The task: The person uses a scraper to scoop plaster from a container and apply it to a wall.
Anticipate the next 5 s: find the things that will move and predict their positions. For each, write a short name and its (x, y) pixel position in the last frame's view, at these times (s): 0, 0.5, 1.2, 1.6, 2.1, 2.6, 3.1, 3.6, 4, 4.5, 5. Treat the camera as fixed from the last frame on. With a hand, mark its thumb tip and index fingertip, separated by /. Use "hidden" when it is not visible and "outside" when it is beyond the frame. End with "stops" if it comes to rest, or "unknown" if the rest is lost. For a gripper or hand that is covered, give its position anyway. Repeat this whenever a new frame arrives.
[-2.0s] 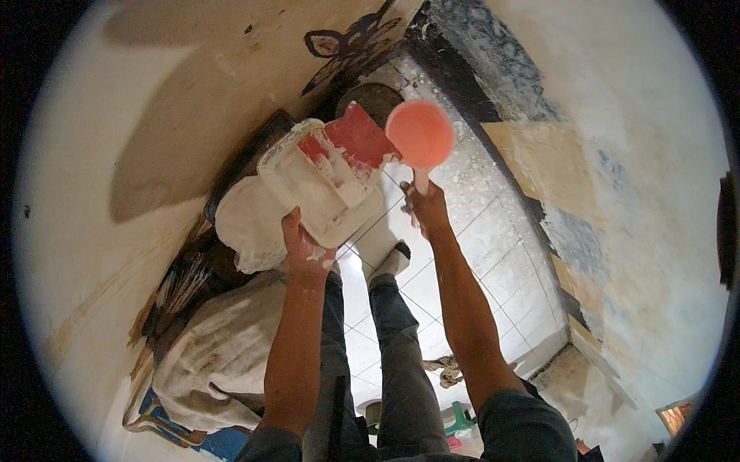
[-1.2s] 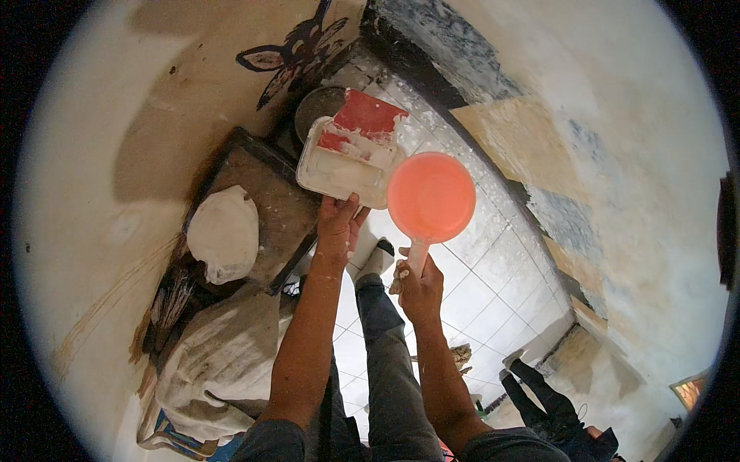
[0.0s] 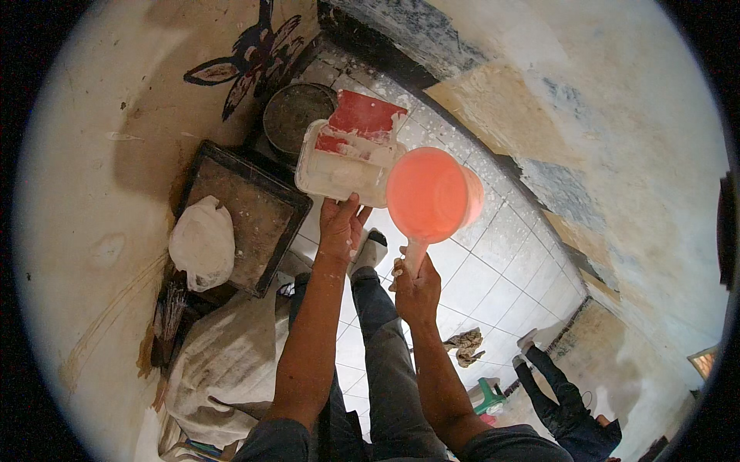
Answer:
white plastic plaster container: (348, 169) (345, 170) (316, 161) (273, 165) (252, 169) (260, 165) (293, 187) (454, 276) (569, 335) (642, 349) (677, 309)
red plastic scraper: (362, 125) (358, 126) (321, 118) (273, 121) (251, 126) (268, 118) (317, 133) (564, 310) (632, 394) (677, 376) hidden
pink water dipper: (430, 196) (426, 197) (402, 174) (342, 120) (308, 100) stops
left hand: (357, 195)/(343, 174) (355, 195)/(341, 174) (323, 187)/(315, 169) (276, 190)/(272, 172) (251, 197)/(252, 174) (258, 195)/(259, 172) (293, 229)/(294, 197) (439, 346)/(434, 278) (537, 395)/(541, 332) (617, 398)/(623, 346) (664, 353)/(659, 307)
right hand: (402, 262)/(404, 250) (402, 264)/(402, 253) (388, 245)/(387, 243) (345, 180)/(351, 185) (313, 161)/(322, 144) (342, 148)/(360, 129) (344, 150)/(367, 136) (556, 353)/(577, 338) (604, 422)/(627, 401) (654, 404)/(663, 389) (696, 359)/(696, 355)

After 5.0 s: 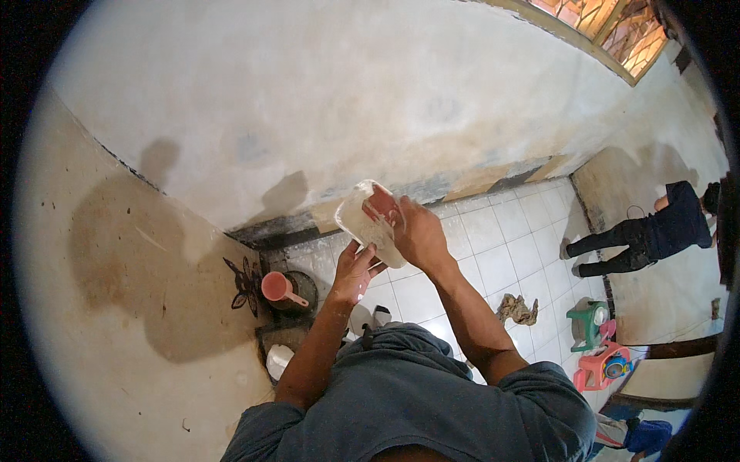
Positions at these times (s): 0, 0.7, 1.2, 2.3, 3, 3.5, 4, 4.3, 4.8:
white plastic plaster container: (370, 224) (388, 198) (378, 213) (360, 228) (368, 225) (387, 214) (384, 215) (389, 215) (392, 219)
red plastic scraper: (382, 207) (378, 197) (385, 201) (341, 233) (375, 213) (372, 215) (398, 201) (401, 198) (408, 202)
left hand: (373, 244)/(372, 231) (384, 224)/(383, 213) (379, 233)/(380, 223) (354, 255)/(356, 241) (365, 248)/(366, 232) (377, 240)/(378, 227) (383, 237)/(382, 223) (388, 236)/(384, 222) (394, 240)/(391, 227)
right hand: (398, 213)/(402, 209) (397, 206)/(398, 198) (402, 207)/(405, 203) (361, 248)/(364, 233) (389, 229)/(392, 222) (389, 225)/(392, 216) (411, 209)/(416, 205) (414, 210)/(415, 202) (427, 208)/(424, 194)

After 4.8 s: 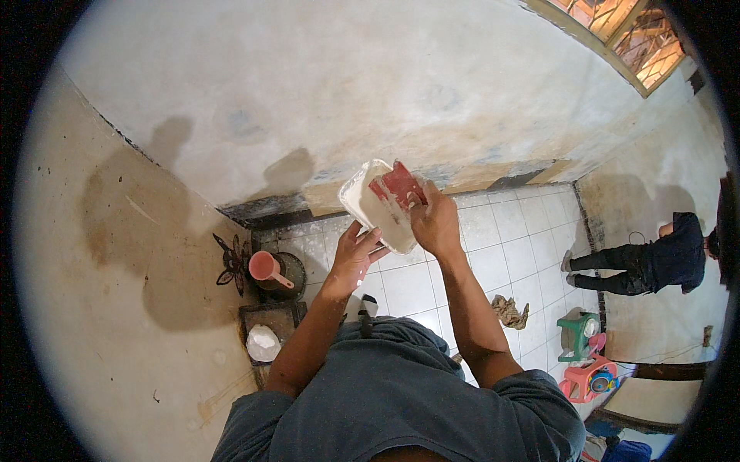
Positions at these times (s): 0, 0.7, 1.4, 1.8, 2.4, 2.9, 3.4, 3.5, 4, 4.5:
red plastic scraper: (397, 189) (369, 205) (376, 202) (367, 215) (389, 198) (397, 195) (394, 198) (390, 197) (398, 183) (364, 212)
right hand: (416, 197)/(414, 183) (390, 214)/(391, 205) (390, 225)/(390, 207) (385, 227)/(387, 217) (406, 208)/(407, 198) (411, 201)/(413, 190) (411, 204)/(411, 192) (408, 204)/(409, 192) (414, 197)/(416, 190) (386, 236)/(381, 221)

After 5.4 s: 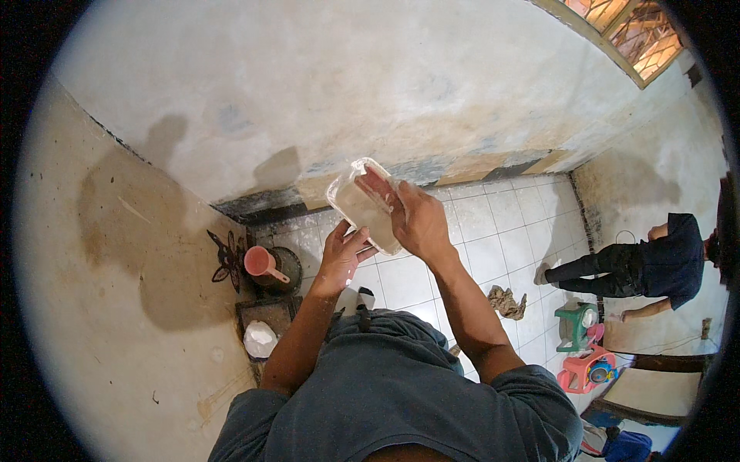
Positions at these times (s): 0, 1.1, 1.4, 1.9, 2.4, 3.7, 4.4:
red plastic scraper: (376, 188) (384, 187) (368, 199) (382, 191) (388, 181) (398, 186) (394, 181)
right hand: (394, 205)/(394, 192) (401, 196)/(399, 185) (385, 208)/(384, 196) (400, 199)/(401, 191) (401, 189)/(408, 185) (415, 195)/(417, 184) (409, 185)/(416, 183)

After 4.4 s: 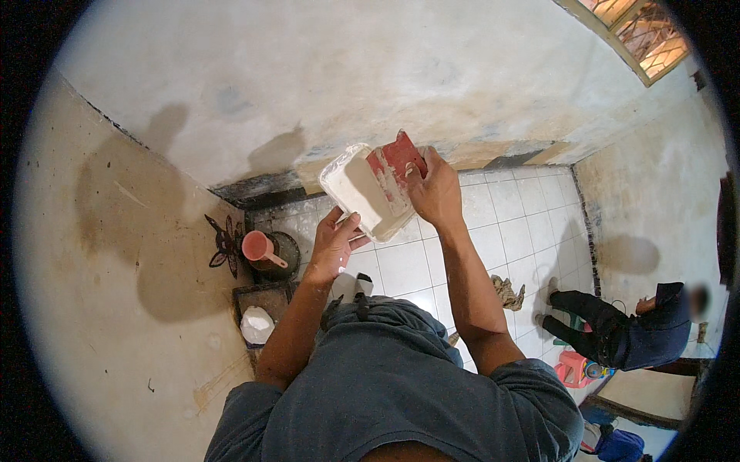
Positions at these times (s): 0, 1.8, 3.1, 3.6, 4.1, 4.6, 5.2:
red plastic scraper: (395, 164) (354, 189) (379, 177) (359, 186) (364, 186) (382, 176) (380, 179)
right hand: (411, 167)/(417, 166) (370, 196)/(379, 188) (397, 179)/(401, 174) (376, 196)/(384, 187) (379, 193)/(388, 186) (392, 183)/(402, 181) (395, 183)/(402, 180)

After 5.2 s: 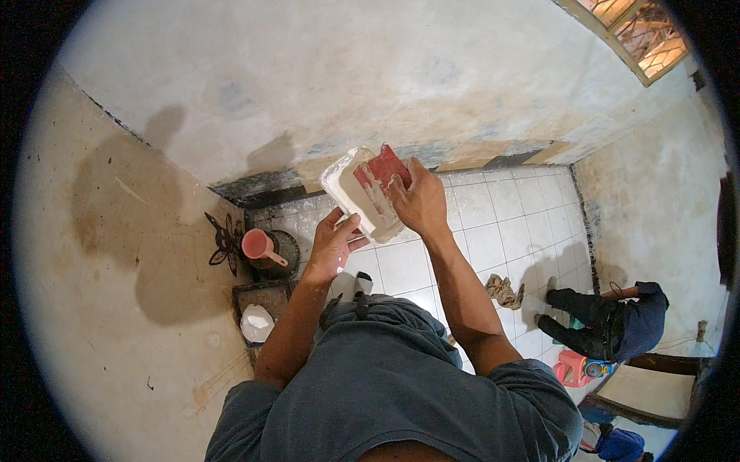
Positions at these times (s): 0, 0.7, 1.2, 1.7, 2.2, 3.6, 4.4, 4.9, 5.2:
red plastic scraper: (382, 174) (357, 181) (372, 173) (351, 191) (378, 171) (352, 191) (356, 180) stops
right hand: (396, 178)/(403, 176) (373, 190)/(383, 186) (381, 184)/(394, 173) (362, 201)/(371, 191) (394, 171)/(402, 170) (365, 200)/(373, 190) (371, 191)/(376, 181) stops

